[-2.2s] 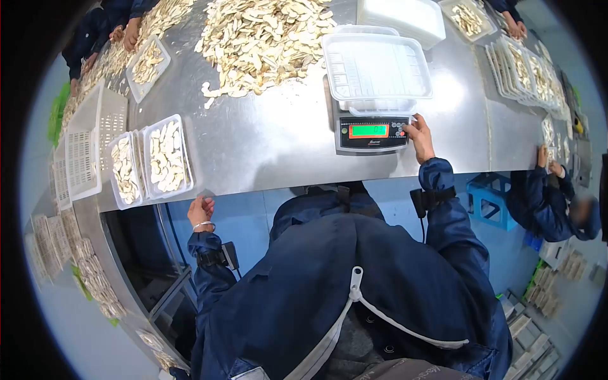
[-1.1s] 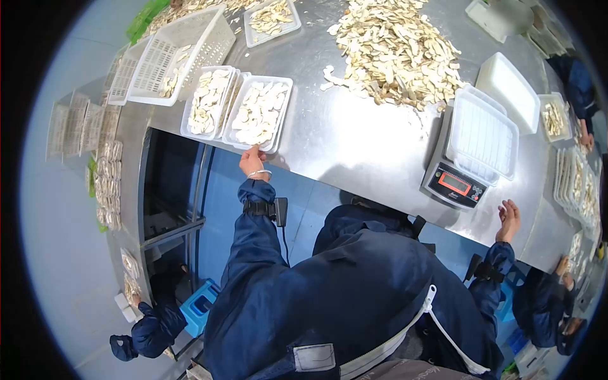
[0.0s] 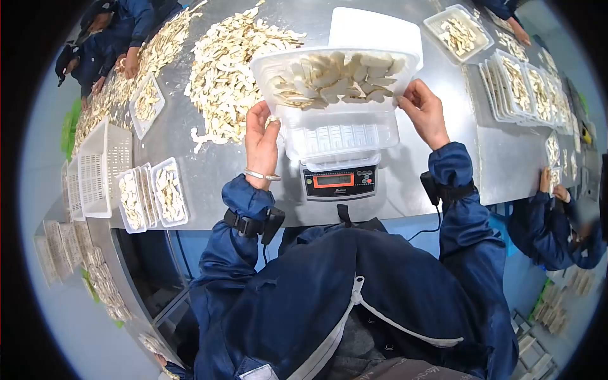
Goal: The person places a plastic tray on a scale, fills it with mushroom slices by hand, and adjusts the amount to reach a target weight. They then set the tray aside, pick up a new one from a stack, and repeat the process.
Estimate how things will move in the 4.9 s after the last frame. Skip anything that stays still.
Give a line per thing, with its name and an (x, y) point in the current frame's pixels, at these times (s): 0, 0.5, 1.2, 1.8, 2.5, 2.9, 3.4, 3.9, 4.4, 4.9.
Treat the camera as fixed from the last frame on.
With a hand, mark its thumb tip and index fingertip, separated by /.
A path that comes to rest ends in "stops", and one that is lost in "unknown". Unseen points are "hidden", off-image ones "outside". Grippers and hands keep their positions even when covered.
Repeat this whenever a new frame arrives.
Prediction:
clear plastic tray: (336, 78) (338, 81) (391, 39) (381, 37) stops
clear plastic tray: (342, 133) (342, 133) (337, 118) (288, 128) (338, 124) (332, 128) stops
clear plastic tray: (342, 162) (342, 162) (342, 162) (357, 117) (419, 79) (340, 122) (346, 122) stops
portion of mushroom slices: (334, 79) (338, 120) (342, 123) (281, 135) (333, 126) hidden hidden hidden hidden hidden
handful of mushroom slices: hidden hidden hidden hidden hidden hidden hidden (233, 100) (224, 99) (201, 92)
left hand: (278, 123)/(268, 101) (292, 137)/(277, 109) (291, 143)/(291, 136) (246, 167)/(246, 159) (296, 147)/(295, 139) (261, 156)/(263, 153) (218, 151)/(190, 133) (221, 119)/(199, 92) (223, 114)/(213, 86) (201, 116)/(183, 80)
right hand: (399, 98)/(403, 96) (403, 92)/(407, 89) (437, 69)/(441, 64) (373, 121)/(377, 115) (464, 75)/(461, 62) (354, 79)/(344, 77) (235, 108)/(231, 73) (263, 90)/(273, 61) (231, 108)/(231, 82) (214, 105)/(208, 77)

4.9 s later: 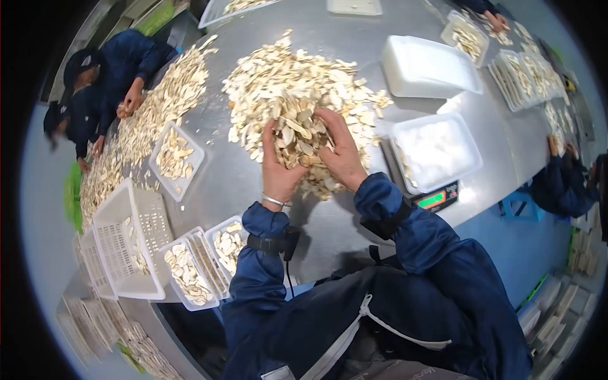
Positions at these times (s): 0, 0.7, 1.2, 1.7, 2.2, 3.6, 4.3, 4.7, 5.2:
handful of mushroom slices: (300, 133) (452, 148) (451, 149) (436, 142) (447, 132) (438, 145) (432, 145) stops
left hand: (312, 161)/(273, 119) (436, 163)/(450, 138) (336, 151)/(314, 121) (461, 164)/(455, 134) (464, 143)/(458, 116) (431, 160)/(425, 143) (316, 167)/(301, 157) (395, 187)/(390, 176) (437, 182)/(435, 171)
right hand: (326, 148)/(316, 114) (479, 155)/(472, 141) (485, 154)/(478, 134) (468, 149)/(462, 133) (472, 131)/(466, 113) (488, 149)/(482, 137) (508, 160)/(503, 153) (503, 161)/(498, 155) (501, 164)/(496, 157)

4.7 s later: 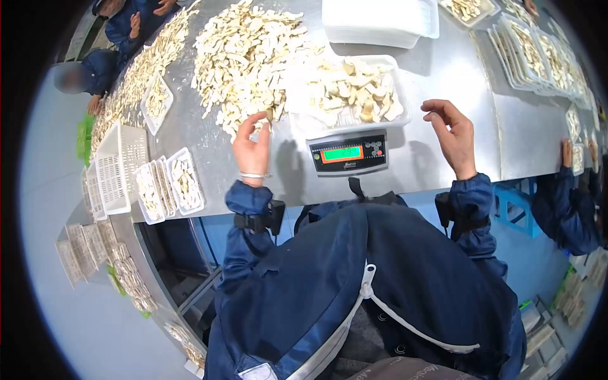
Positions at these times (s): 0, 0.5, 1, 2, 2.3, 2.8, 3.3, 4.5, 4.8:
left hand: (268, 127)/(264, 115) (302, 123)/(299, 110) (250, 121)/(242, 112) (265, 135)/(257, 119) (271, 132)/(262, 113) (262, 108)/(255, 98) (271, 120)/(258, 117) (271, 120)/(273, 114) (264, 133)/(266, 127)
right hand: (434, 116)/(428, 107) (430, 120)/(424, 109) (444, 118)/(438, 110) (438, 116)/(432, 107) (429, 107)/(421, 98) (437, 118)/(431, 109) (450, 124)/(443, 115) (444, 125)/(438, 118) (432, 127)/(427, 123)

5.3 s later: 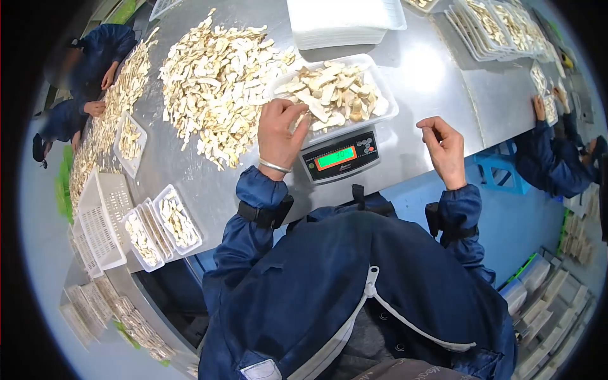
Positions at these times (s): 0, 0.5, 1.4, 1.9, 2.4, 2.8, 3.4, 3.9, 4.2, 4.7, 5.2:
left hand: (304, 120)/(304, 108) (275, 111)/(268, 95) (292, 92)/(288, 77) (331, 89)/(326, 67) (307, 121)/(310, 107) (341, 85)/(341, 62) (290, 123)/(270, 105) (285, 131)/(271, 115) (282, 126)/(266, 112) (286, 125)/(269, 109) (284, 124)/(262, 104)
right hand: (427, 128)/(423, 127) (433, 126)/(429, 124) (427, 135)/(422, 131) (401, 112)/(399, 84) (366, 112)/(354, 93) (358, 78)/(352, 61) (388, 90)/(386, 84) (390, 97)/(394, 87) (392, 94)/(395, 88) (341, 113)/(330, 89) (387, 95)/(390, 86)

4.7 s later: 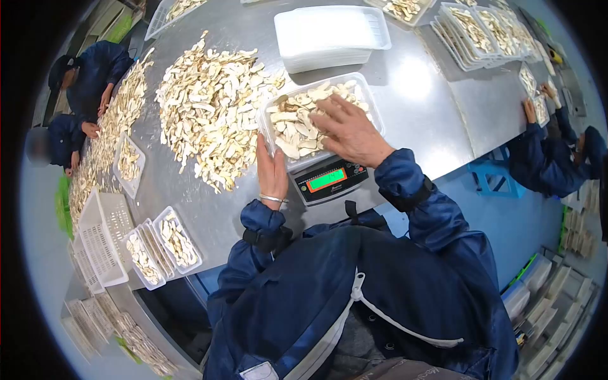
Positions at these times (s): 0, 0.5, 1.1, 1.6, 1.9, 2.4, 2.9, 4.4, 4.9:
clear plastic tray: (333, 30) (333, 30) (333, 30) (333, 30) (333, 30) (333, 30) (333, 30) (306, 132) (305, 139)
clear plastic tray: (321, 121) (319, 124) (316, 122) (336, 134) (401, 96) (433, 53) (433, 45) stops
clear plastic tray: hidden hidden hidden hidden hidden hidden (366, 40) (316, 30) (314, 22)
handful of mushroom slices: (312, 120) (317, 124) (313, 123) (332, 133) (399, 93) (435, 52) (433, 45) stops
left hand: (277, 151)/(261, 135) (276, 150)/(254, 130) (275, 151)/(261, 134) (279, 144)/(277, 129) (352, 108)/(337, 93) (422, 105)/(405, 97) (402, 125)/(394, 114) (297, 174)/(278, 167) (300, 205)/(280, 200)
right hand: (328, 138)/(317, 116) (373, 117)/(376, 107) (381, 103)/(383, 97) (395, 138)/(392, 133) (456, 118)/(455, 114) (457, 81)/(455, 81) (418, 54)/(410, 34) (329, 49)/(329, 47) (321, 34)/(319, 32)

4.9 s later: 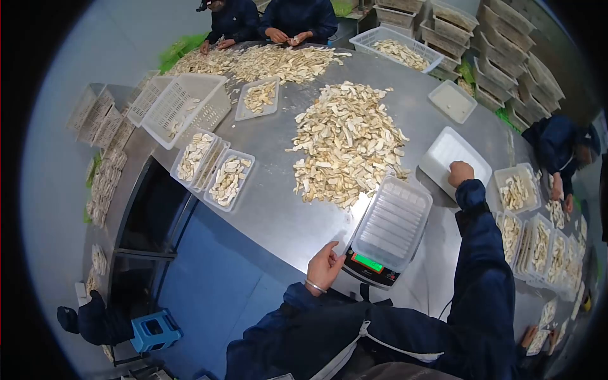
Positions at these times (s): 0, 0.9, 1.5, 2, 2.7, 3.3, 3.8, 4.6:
clear plastic tray: (457, 161) (456, 160) (461, 161) (460, 164) (423, 198) (401, 215) stops
left hand: (344, 258)/(336, 242) (335, 259)/(328, 245) (334, 259)/(330, 245) (336, 258)/(333, 244) (357, 246)/(350, 233) (354, 242)/(352, 237) (291, 224)/(293, 226) (217, 205)/(222, 212)
right hand: (454, 174)/(454, 171) (451, 175)/(450, 170) (450, 177)/(449, 171) (451, 174)/(450, 167) (420, 224)/(421, 222) (424, 250)/(430, 239) (398, 271)/(408, 260) (421, 278)/(430, 272)

